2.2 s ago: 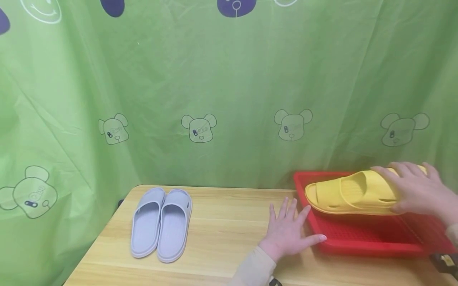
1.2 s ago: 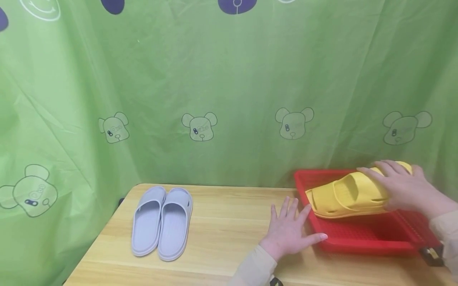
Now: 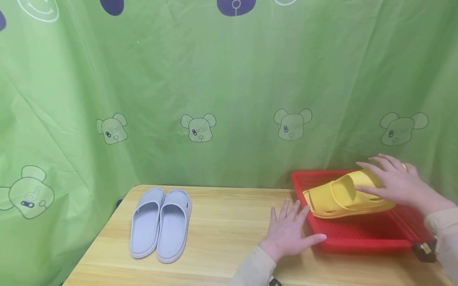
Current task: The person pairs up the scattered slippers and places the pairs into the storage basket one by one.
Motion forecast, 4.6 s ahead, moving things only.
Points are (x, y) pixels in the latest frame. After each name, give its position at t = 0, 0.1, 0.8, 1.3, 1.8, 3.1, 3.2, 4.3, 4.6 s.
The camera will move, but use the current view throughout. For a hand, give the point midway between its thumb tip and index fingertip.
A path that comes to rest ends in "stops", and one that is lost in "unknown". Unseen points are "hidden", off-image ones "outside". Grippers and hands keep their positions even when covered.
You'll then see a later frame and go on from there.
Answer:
nested pair of yellow slippers: (356, 194) (355, 194) (355, 195) (356, 195) (358, 197) (357, 200) (357, 200) (357, 202) (357, 204)
right hand: (365, 175) (365, 175) (368, 172) (369, 170) (371, 170) (373, 173) stops

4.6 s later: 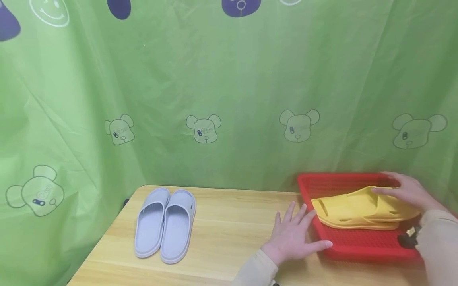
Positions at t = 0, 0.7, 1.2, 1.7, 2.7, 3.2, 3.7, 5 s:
right hand: (386, 179) (385, 176) (388, 171) (391, 168) (387, 181) (374, 189) (352, 199) (289, 214)

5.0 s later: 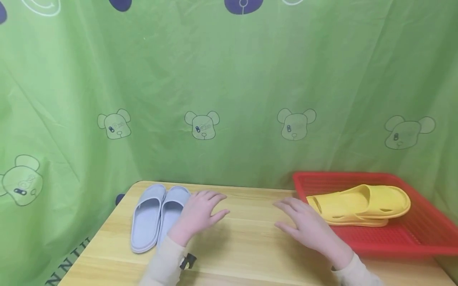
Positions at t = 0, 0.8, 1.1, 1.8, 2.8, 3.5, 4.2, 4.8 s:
left hand: (238, 202) (206, 188) (193, 185) (170, 183) (158, 186) (164, 187) (170, 189) (171, 190)
right hand: (285, 211) (258, 212) (248, 212) (228, 212) (209, 207) (196, 202) (191, 196) unknown

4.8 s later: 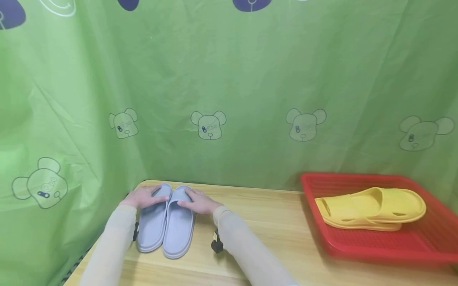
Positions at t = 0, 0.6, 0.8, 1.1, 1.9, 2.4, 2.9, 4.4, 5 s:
light blue-gray slipper: (153, 218) (155, 219) (156, 220) (157, 224) (158, 228) (158, 227) (159, 223) (162, 214) (163, 213)
light blue-gray slipper: (181, 222) (181, 222) (183, 223) (185, 225) (187, 226) (188, 224) (190, 221) (201, 213) (207, 212)
left hand: (177, 190) (178, 191) (178, 192) (179, 194) (178, 199) (176, 196) (175, 193) (173, 185) (171, 185)

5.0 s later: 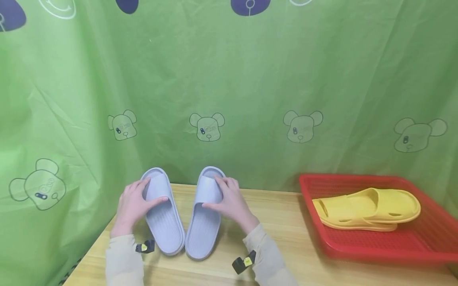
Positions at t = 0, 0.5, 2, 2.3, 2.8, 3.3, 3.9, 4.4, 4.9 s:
light blue-gray slipper: (163, 212) (163, 211) (162, 201) (161, 199) (162, 196) (169, 194) (175, 192) (181, 195) (182, 195)
light blue-gray slipper: (205, 213) (208, 213) (224, 203) (227, 200) (230, 194) (233, 188) (232, 183) (227, 185) (225, 186)
left hand: (169, 186) (168, 186) (166, 182) (164, 181) (162, 180) (167, 181) (172, 183) (176, 187) (177, 187)
right hand: (221, 188) (225, 189) (244, 186) (249, 183) (255, 180) (259, 176) (256, 176) (249, 179) (246, 181)

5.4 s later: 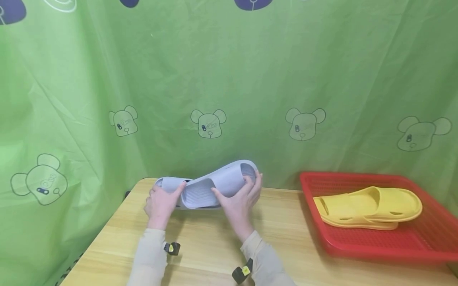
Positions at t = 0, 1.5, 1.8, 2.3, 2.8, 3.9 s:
light blue-gray slipper: (179, 190) (169, 190) (168, 189) (168, 188) (169, 182) (169, 179)
light blue-gray slipper: (219, 185) (208, 188) (208, 189) (207, 189) (206, 187) (205, 186)
left hand: (182, 184) (173, 184) (173, 183) (172, 182) (175, 179) (177, 179)

